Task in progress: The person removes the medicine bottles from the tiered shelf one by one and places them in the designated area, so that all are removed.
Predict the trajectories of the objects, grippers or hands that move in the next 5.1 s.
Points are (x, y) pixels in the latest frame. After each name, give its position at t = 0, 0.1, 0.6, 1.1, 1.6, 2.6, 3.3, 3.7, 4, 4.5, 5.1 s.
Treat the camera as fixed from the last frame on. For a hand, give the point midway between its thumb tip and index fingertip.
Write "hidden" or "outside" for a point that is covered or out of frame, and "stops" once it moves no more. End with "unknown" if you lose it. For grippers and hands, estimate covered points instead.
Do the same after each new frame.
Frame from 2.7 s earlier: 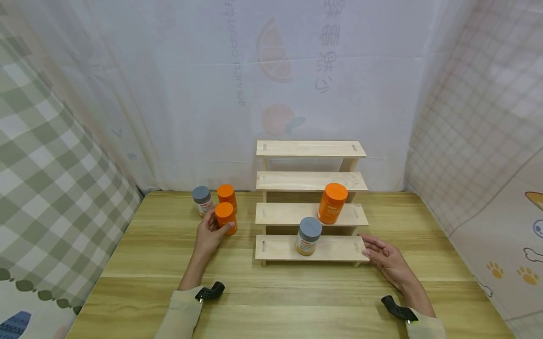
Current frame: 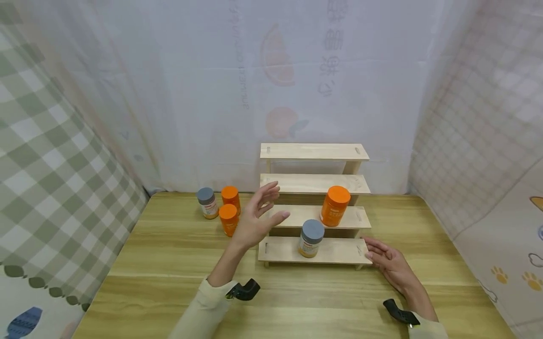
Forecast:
large orange medicine bottle: (334, 206) (334, 206) (334, 206) (334, 206) (334, 206) (334, 205) (322, 201) (310, 198) (299, 196) (285, 201) (264, 203)
left hand: (286, 199) (292, 198) (313, 196) (328, 197) (339, 197) (345, 198) (332, 195) (317, 191) (306, 190) (290, 195) (268, 198)

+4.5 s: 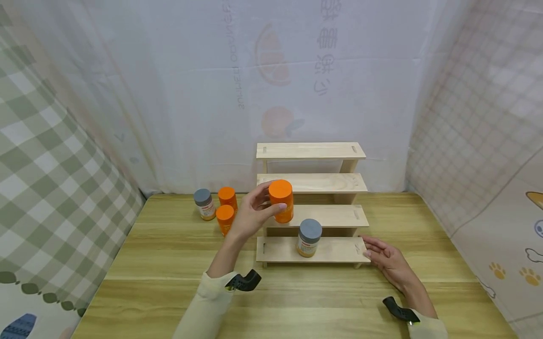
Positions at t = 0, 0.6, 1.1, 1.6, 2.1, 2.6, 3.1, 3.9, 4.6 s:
large orange medicine bottle: (282, 202) (261, 203) (242, 205) (221, 206) (201, 208) (196, 215) (199, 221) stops
left hand: (287, 195) (265, 198) (245, 200) (223, 201) (203, 203) (197, 209) (200, 214) (200, 219) (197, 213)

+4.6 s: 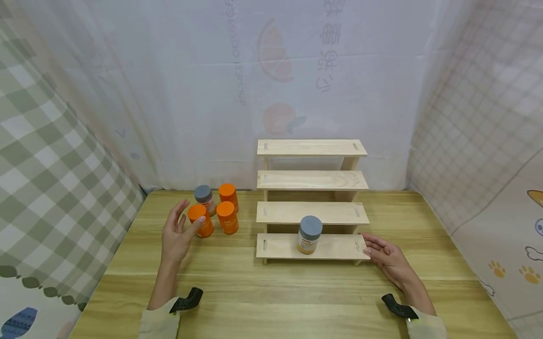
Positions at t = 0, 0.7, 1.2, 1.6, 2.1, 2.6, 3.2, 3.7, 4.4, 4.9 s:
left hand: (197, 209) (214, 208) (238, 212) (258, 217) (270, 221) (281, 226) (309, 235) (319, 230) (318, 231) (312, 237)

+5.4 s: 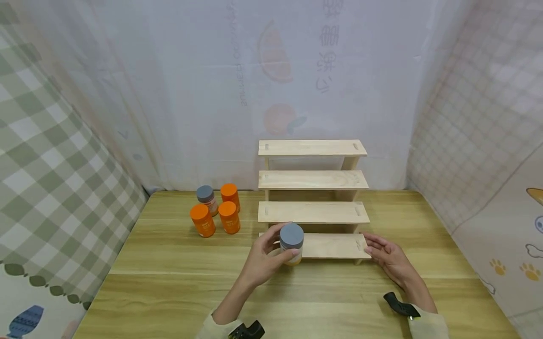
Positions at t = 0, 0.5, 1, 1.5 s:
gray-capped bottle with yellow contents: (292, 243) (273, 242) (250, 237) (228, 234)
left hand: (300, 239) (279, 236) (255, 232) (233, 229)

